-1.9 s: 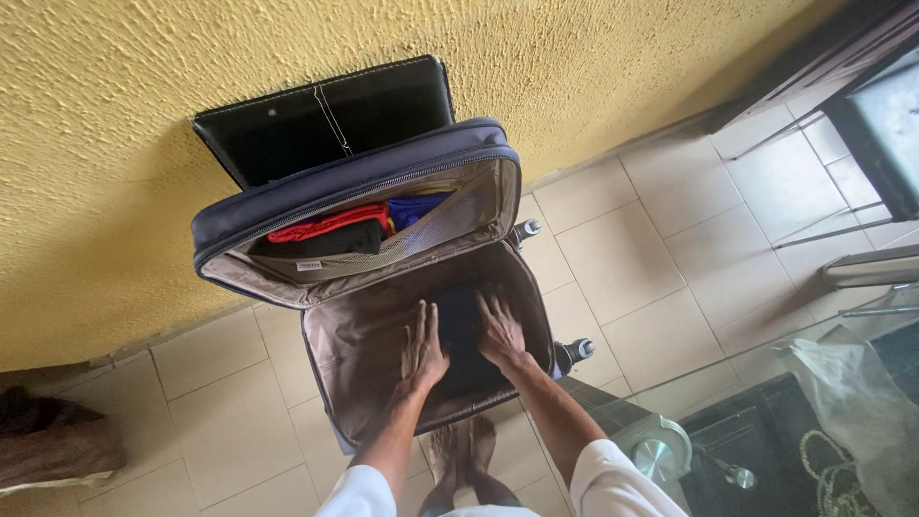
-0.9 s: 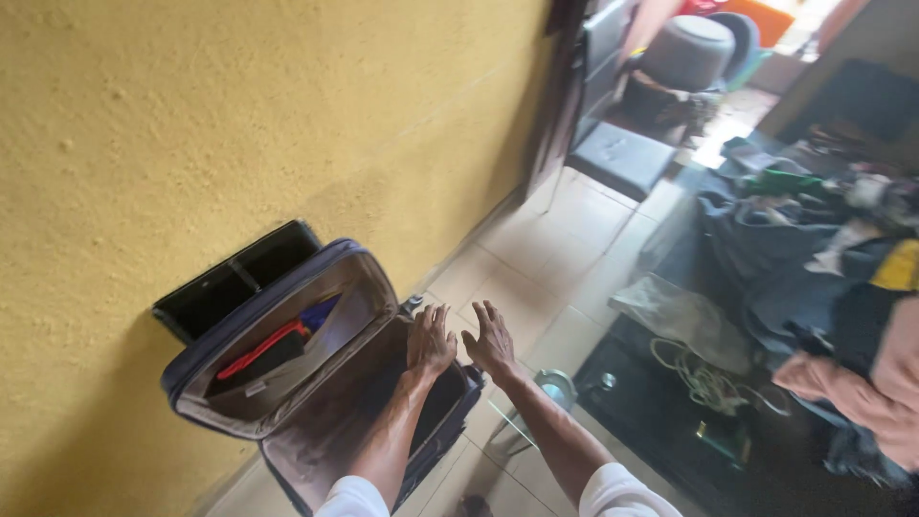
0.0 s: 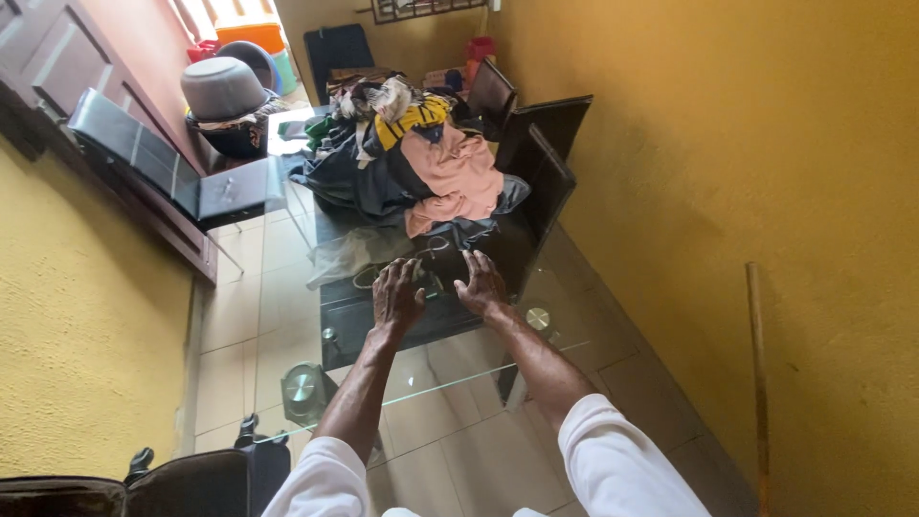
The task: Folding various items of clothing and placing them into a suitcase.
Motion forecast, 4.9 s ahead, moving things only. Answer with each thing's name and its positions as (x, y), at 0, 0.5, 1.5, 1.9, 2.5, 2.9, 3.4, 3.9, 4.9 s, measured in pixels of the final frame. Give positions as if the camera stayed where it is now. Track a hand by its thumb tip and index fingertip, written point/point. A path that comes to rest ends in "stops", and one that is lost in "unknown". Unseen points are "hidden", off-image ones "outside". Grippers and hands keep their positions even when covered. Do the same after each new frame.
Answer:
navy patterned garment: (429, 134) (429, 134) (429, 134) (429, 134) (429, 134) (429, 134) (429, 134) (429, 134) (420, 109)
pink garment: (455, 178) (455, 178) (455, 178) (455, 178) (455, 178) (450, 151) (439, 155) (443, 131) (457, 129)
left hand: (425, 297)/(416, 264) (511, 257)/(504, 224) (541, 178)/(527, 155) (522, 164)/(506, 142) (483, 155)/(463, 143) (467, 153)/(428, 163) (445, 172)/(421, 174) (453, 139)/(431, 151) (463, 144)/(443, 153)
right hand: (455, 282)/(467, 250) (544, 245)/(554, 212) (562, 165)/(561, 139) (538, 146)/(531, 120) (493, 142)/(484, 116) (466, 171)/(477, 148) (460, 156)/(460, 138) (460, 138)/(453, 115) (428, 101)/(429, 100)

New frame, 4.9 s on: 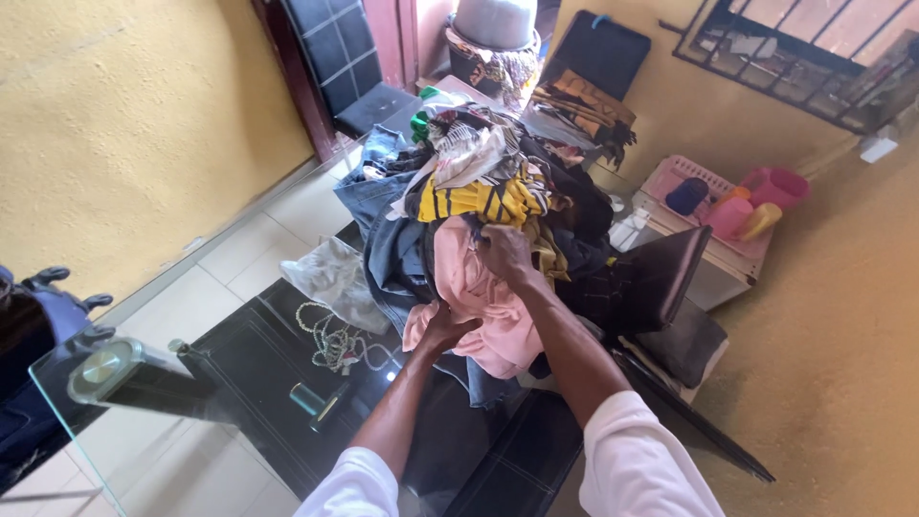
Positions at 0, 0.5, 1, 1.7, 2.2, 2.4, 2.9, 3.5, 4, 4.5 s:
navy patterned garment: (478, 230) (470, 178) (402, 166) (174, 266) (156, 371) (193, 382) (244, 374) (100, 506) (173, 447) outside
pink garment: (481, 302) (479, 317) (444, 317) stops
left hand: (481, 320)/(465, 297) (454, 284)/(415, 249) (437, 257)/(395, 219) outside outside (81, 516)/(79, 507) (153, 491)/(173, 468) outside outside outside
right hand: (478, 239)/(482, 237) (491, 147)/(487, 153) (384, 252)/(324, 217) (186, 149)/(180, 119) (148, 235)/(156, 231) (179, 303)/(184, 301) (160, 503)/(166, 466) (198, 367)/(207, 372) outside outside/(137, 496)

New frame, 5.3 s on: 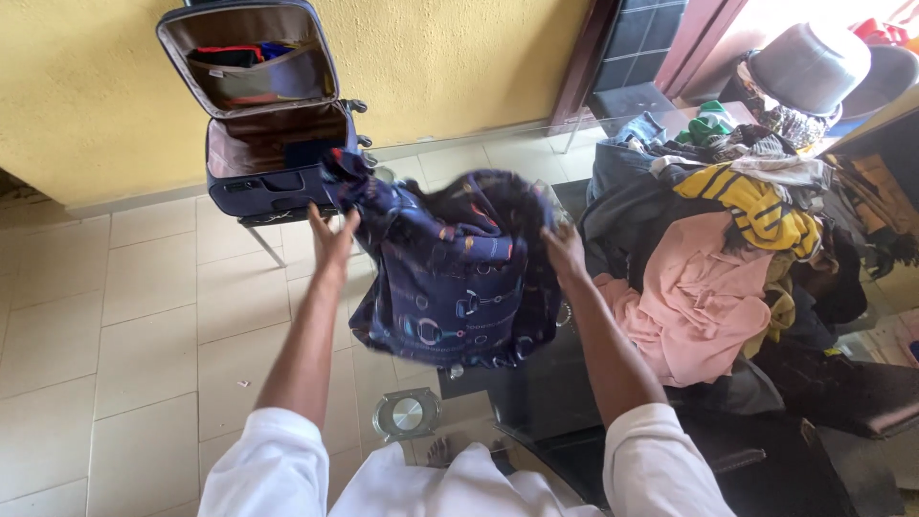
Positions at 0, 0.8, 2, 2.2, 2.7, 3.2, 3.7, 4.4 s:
navy patterned garment: (452, 273) (456, 279) (463, 317) (461, 313) (458, 312) (456, 250) (461, 248) (468, 276)
left hand: (357, 214)/(313, 206) (383, 375)/(382, 364) (388, 299)/(364, 290) (386, 315)/(361, 307) (403, 264)/(384, 235) (385, 140)/(343, 117) (411, 298)/(387, 281) (415, 380)/(423, 376)
right hand: (542, 229)/(551, 223) (549, 320)/(550, 316) (520, 281)/(530, 281) (522, 300)/(532, 294) (489, 238)/(486, 229) (495, 132)/(506, 108) (535, 257)/(554, 246) (538, 333)/(534, 337)

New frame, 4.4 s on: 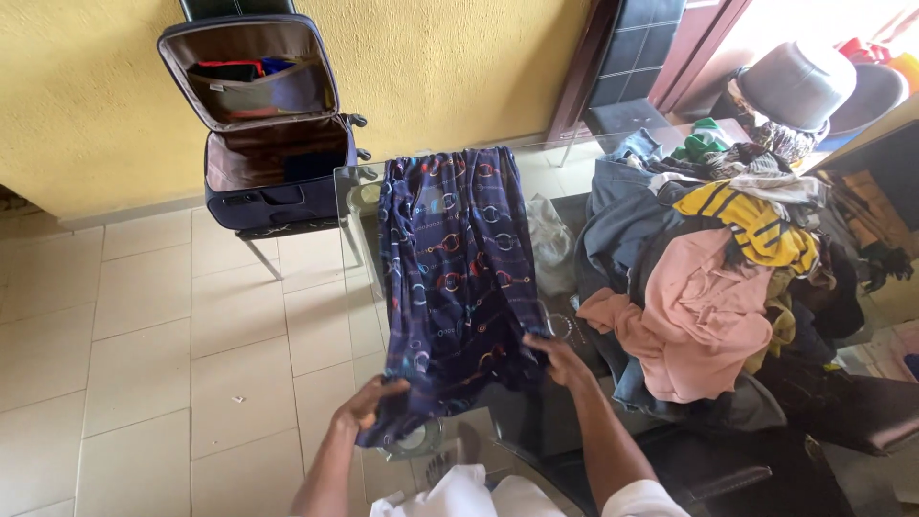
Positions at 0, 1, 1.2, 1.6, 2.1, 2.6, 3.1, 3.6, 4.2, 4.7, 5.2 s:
navy patterned garment: (457, 280) (451, 292) (455, 299) (462, 335) (450, 345) (453, 358) (448, 338) (457, 328) (453, 350) (461, 371) (456, 349)
left hand: (406, 382)/(415, 379) (364, 398)/(411, 383) (359, 405)/(412, 382) (368, 446)/(406, 413) (367, 473)/(377, 464) (380, 483)/(379, 475) (380, 476)/(386, 469) (385, 501)/(390, 494) (391, 506)/(402, 495) outside (392, 456)/(406, 427)
right hand: (526, 335)/(522, 339) (511, 337)/(502, 340) (515, 331)/(488, 346) (524, 378)/(505, 374) (528, 452)/(529, 437) (508, 472)/(534, 440) (486, 464)/(481, 463) (512, 445)/(520, 436) (520, 476)/(521, 465) (566, 510)/(565, 498) (556, 427)/(553, 398)

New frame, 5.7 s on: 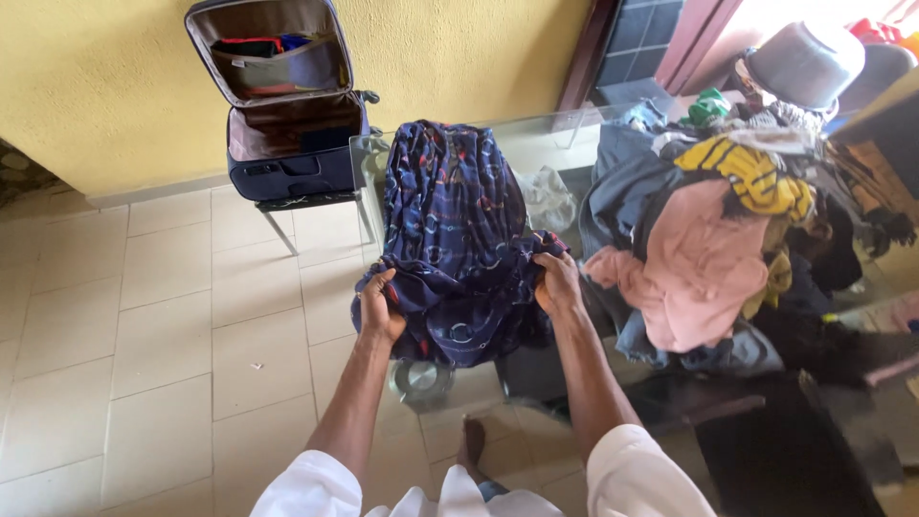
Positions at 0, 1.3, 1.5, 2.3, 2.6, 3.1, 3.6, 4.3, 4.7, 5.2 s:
navy patterned garment: (457, 247) (443, 226) (441, 229) (446, 275) (445, 273) (446, 230) (452, 191) (460, 290) (469, 269) (467, 263)
left hand: (390, 271)/(394, 264) (388, 280)/(346, 273) (395, 298)/(374, 293) (368, 349)/(368, 349) (354, 330)/(357, 330) (325, 219)/(327, 215) (323, 178)/(330, 175) (325, 354)/(323, 359) (404, 237)/(392, 217) (354, 196)/(339, 185)
right hand: (533, 256)/(533, 240) (506, 255)/(530, 267) (497, 289)/(506, 284) (539, 331)/(537, 327) (557, 312)/(559, 300) (581, 207)/(581, 201) (583, 163)/(582, 152) (592, 331)/(593, 317) (514, 231)/(517, 212) (525, 192)/(539, 177)

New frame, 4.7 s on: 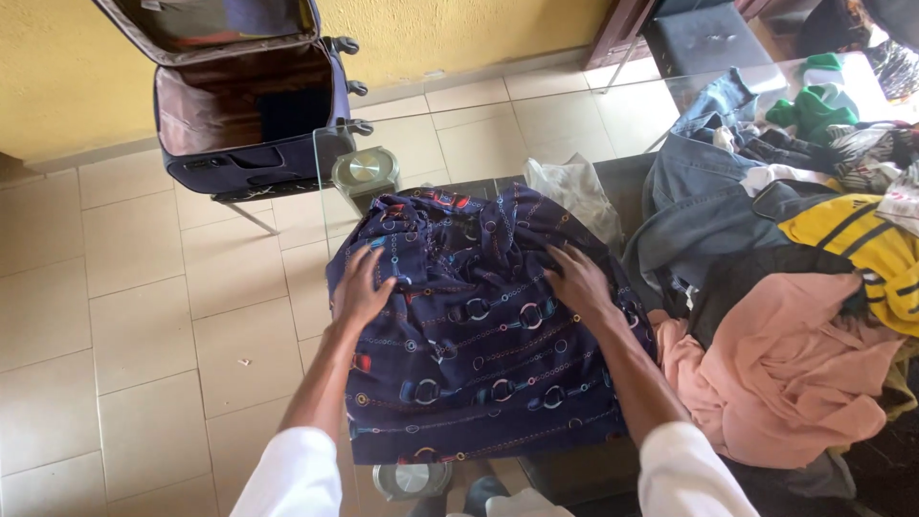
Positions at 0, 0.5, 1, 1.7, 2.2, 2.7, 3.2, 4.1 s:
navy patterned garment: (481, 327) (479, 305) (482, 316) (487, 321) (483, 296) (478, 298) (424, 282) (183, 443)
left hand: (395, 280)/(378, 248) (329, 205)/(308, 188) (345, 226)/(330, 235) (615, 412)/(613, 423) (550, 345)/(553, 350) (520, 360)/(530, 365) (319, 369)/(301, 330) outside
right hand: (545, 272)/(550, 242) (562, 201)/(583, 179) (566, 227)/(592, 184) (574, 212)/(575, 214) (623, 154)/(613, 148) (627, 175)/(619, 171) (545, 143)/(537, 136) (275, 162)/(270, 150)

